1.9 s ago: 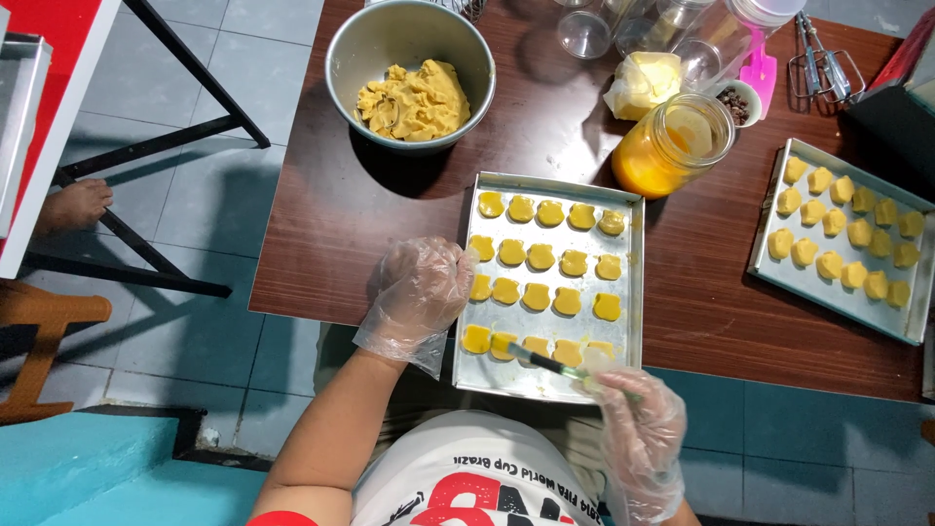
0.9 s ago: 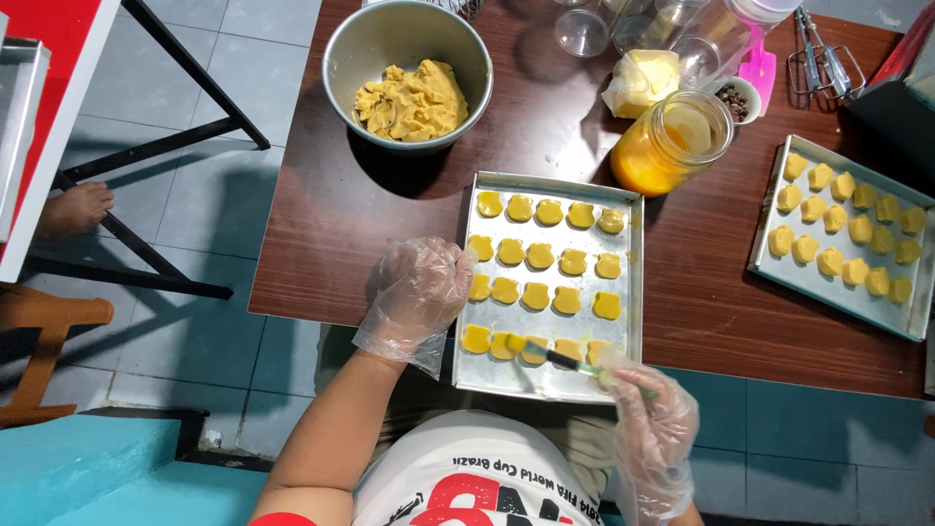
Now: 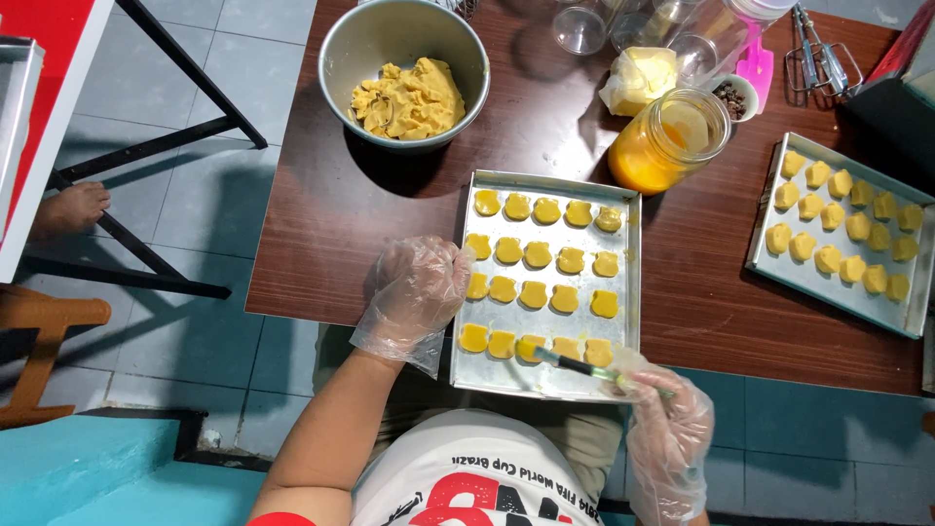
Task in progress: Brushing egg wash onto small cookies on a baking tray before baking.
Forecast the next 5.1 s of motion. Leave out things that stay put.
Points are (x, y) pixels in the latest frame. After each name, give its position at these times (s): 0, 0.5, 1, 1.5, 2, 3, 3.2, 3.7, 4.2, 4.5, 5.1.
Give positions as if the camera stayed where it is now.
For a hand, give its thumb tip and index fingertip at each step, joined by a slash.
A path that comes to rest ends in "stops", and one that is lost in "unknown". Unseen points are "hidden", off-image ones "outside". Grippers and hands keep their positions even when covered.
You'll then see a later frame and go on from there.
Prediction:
green-handled pastry brush: (589, 370) (591, 363) (589, 358) (581, 357) (614, 357) (592, 360) (617, 363) (590, 365) (605, 366) (599, 368) (595, 361)
right hand: (643, 387)/(633, 381) (642, 374)/(634, 372) (638, 369)/(628, 363) (628, 367)/(619, 360) (671, 370)/(664, 360) (640, 373)/(630, 363) (666, 375)/(657, 366) (639, 373)/(630, 363) (659, 375)/(649, 362) (646, 371)/(636, 367) (647, 361)/(632, 354)

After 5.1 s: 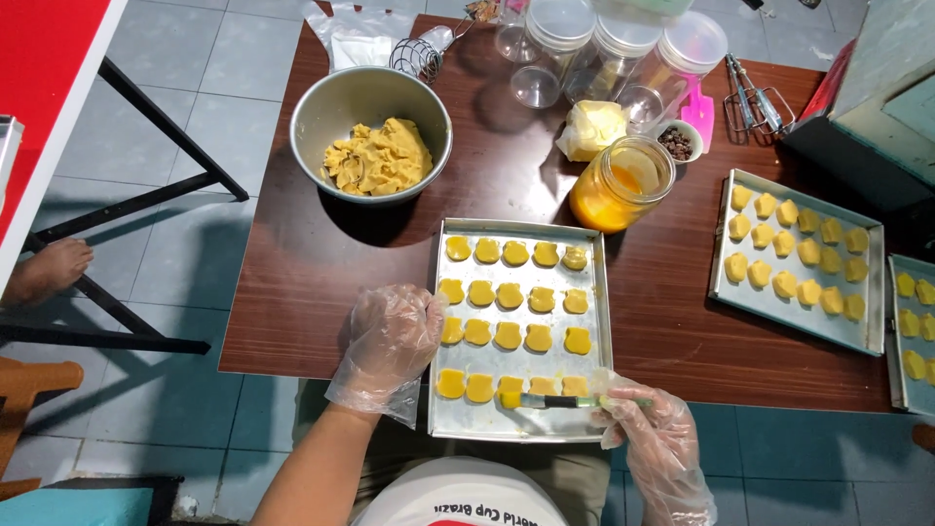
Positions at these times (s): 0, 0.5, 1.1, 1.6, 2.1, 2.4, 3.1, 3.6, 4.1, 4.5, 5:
green-handled pastry brush: (573, 402) (600, 395) (615, 390) (574, 391) (630, 378) (638, 387) (663, 182) (666, 179) (680, 198) (693, 197) (688, 200)
left hand: (441, 318)/(430, 300) (441, 314)/(430, 301) (437, 313)/(430, 302) (427, 315)/(424, 297) (428, 311)/(423, 299) (429, 307)/(421, 306) (446, 306)/(429, 324) (448, 309)/(428, 327) (445, 304)/(428, 324) (444, 313)/(426, 322) (464, 376)/(431, 306)
right hand: (622, 399)/(608, 393) (648, 392)/(635, 385) (665, 388)/(651, 379) (622, 387)/(610, 374) (681, 376)/(676, 356) (688, 363)/(675, 345) (687, 154)/(682, 152) (702, 151)/(682, 150) (683, 227)/(681, 200) (705, 215)/(700, 202) (697, 215)/(701, 210)

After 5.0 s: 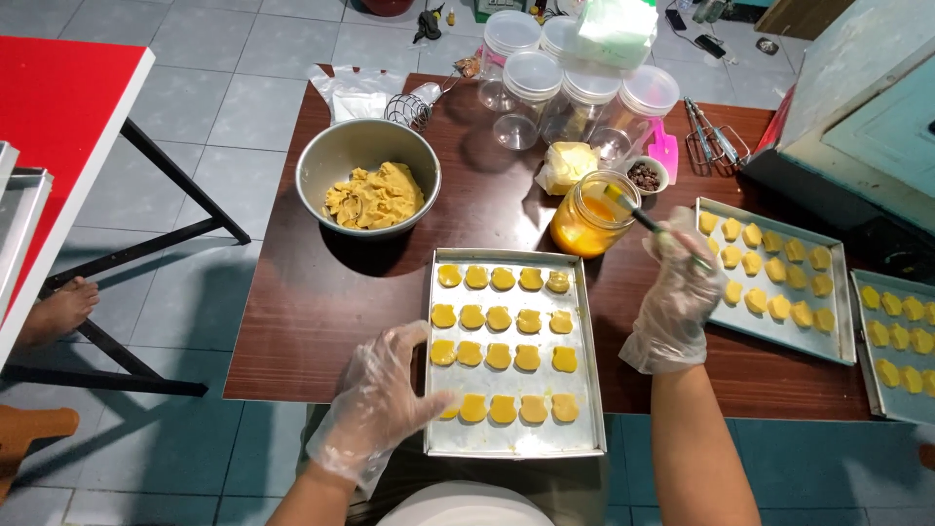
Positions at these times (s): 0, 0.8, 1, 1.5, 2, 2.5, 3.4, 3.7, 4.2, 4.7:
green-handled pastry brush: (654, 226) (631, 226) (633, 225) (656, 228) (660, 226) (655, 224) (680, 229) (707, 251) (607, 344) (583, 357)
metal baking tray of cookies: (513, 349) (511, 351) (505, 345) (500, 330) (505, 317) stops
glass jar of egg wash: (595, 213) (594, 213) (599, 216) (621, 221) stops
left hand: (459, 396)/(427, 333) (461, 453)/(435, 415) (457, 440)/(421, 414) (462, 427)/(423, 409) (467, 410)/(438, 385) (470, 410)/(441, 377) (435, 319)/(431, 301) (448, 306)/(436, 307) (440, 308)/(431, 307) (437, 306)/(428, 308)
right hand: (664, 239)/(667, 235) (619, 226)/(612, 218) (628, 223)/(618, 215) (648, 226)/(643, 215) (653, 223)/(646, 216) (648, 223)/(643, 213) (700, 250)/(694, 237) (749, 267)/(735, 269) (631, 326)/(625, 333) (623, 338)/(601, 340)

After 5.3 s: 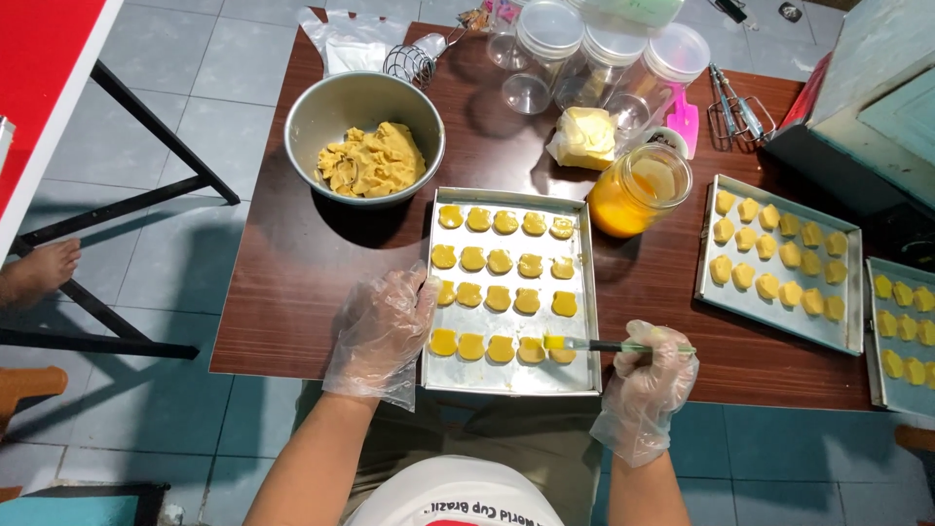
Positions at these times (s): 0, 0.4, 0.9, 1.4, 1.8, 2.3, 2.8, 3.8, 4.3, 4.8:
green-handled pastry brush: (615, 346) (591, 343) (586, 349) (600, 349) (625, 355) (605, 347) (600, 342) (643, 351) (642, 359) (626, 356)
right hand: (659, 333)/(631, 329) (626, 328)/(606, 334) (625, 333)/(603, 339) (648, 330)/(620, 331) (678, 341)/(647, 340) (653, 327)/(625, 324) (642, 333)/(618, 329) (697, 349)/(669, 338) (680, 342)/(664, 343) (675, 351)/(649, 347)

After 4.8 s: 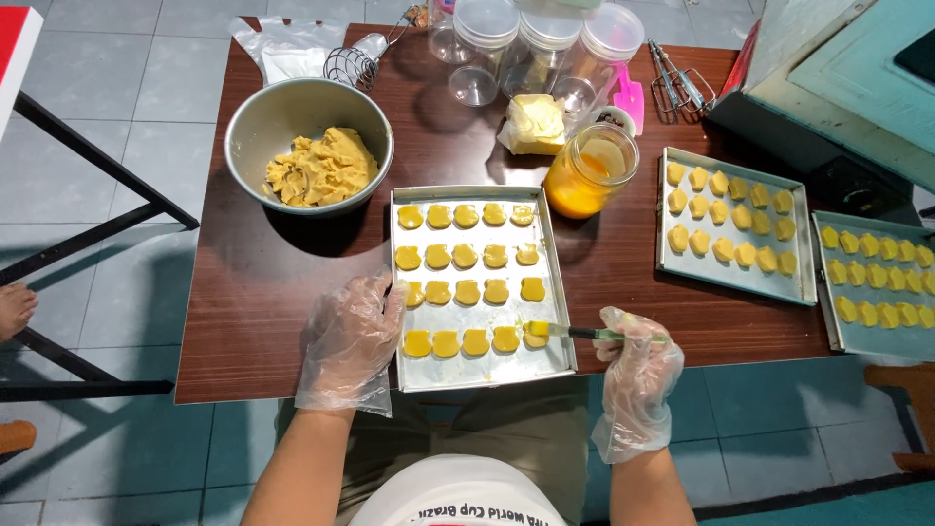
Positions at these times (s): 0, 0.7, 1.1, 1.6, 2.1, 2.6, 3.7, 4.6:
green-handled pastry brush: (593, 333) (616, 341) (598, 342) (605, 341) (601, 340) (600, 334) (593, 333) (602, 328)
right hand: (638, 322)/(614, 321) (664, 326)/(639, 330) (649, 330)/(628, 330) (650, 340)/(625, 327) (644, 338)/(618, 323) (643, 335)/(618, 320) (633, 322)/(611, 321) (633, 311)/(623, 317)

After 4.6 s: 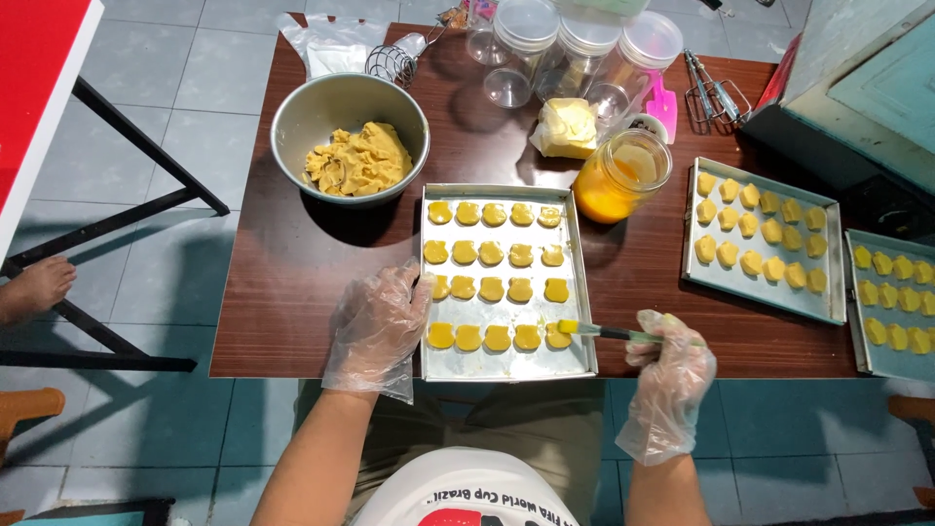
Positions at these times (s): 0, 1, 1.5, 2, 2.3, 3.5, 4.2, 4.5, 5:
green-handled pastry brush: (625, 335) (614, 348) (621, 344) (718, 207) (665, 167) (701, 166) (495, 189) (487, 192) (511, 192)
left hand: (433, 282)/(422, 285) (431, 286)/(415, 267) (430, 282)/(413, 266) (431, 283)/(416, 266) (433, 280)/(424, 280) (420, 302)/(425, 274) (440, 284)/(430, 285) stops
right hand: (658, 319)/(647, 324) (661, 336)/(636, 341) (669, 335)/(643, 335) (778, 210)/(732, 242) (701, 145)/(699, 156) (752, 181)/(737, 177) (521, 168)/(514, 171) (519, 174)/(505, 172) (541, 180)/(533, 179)

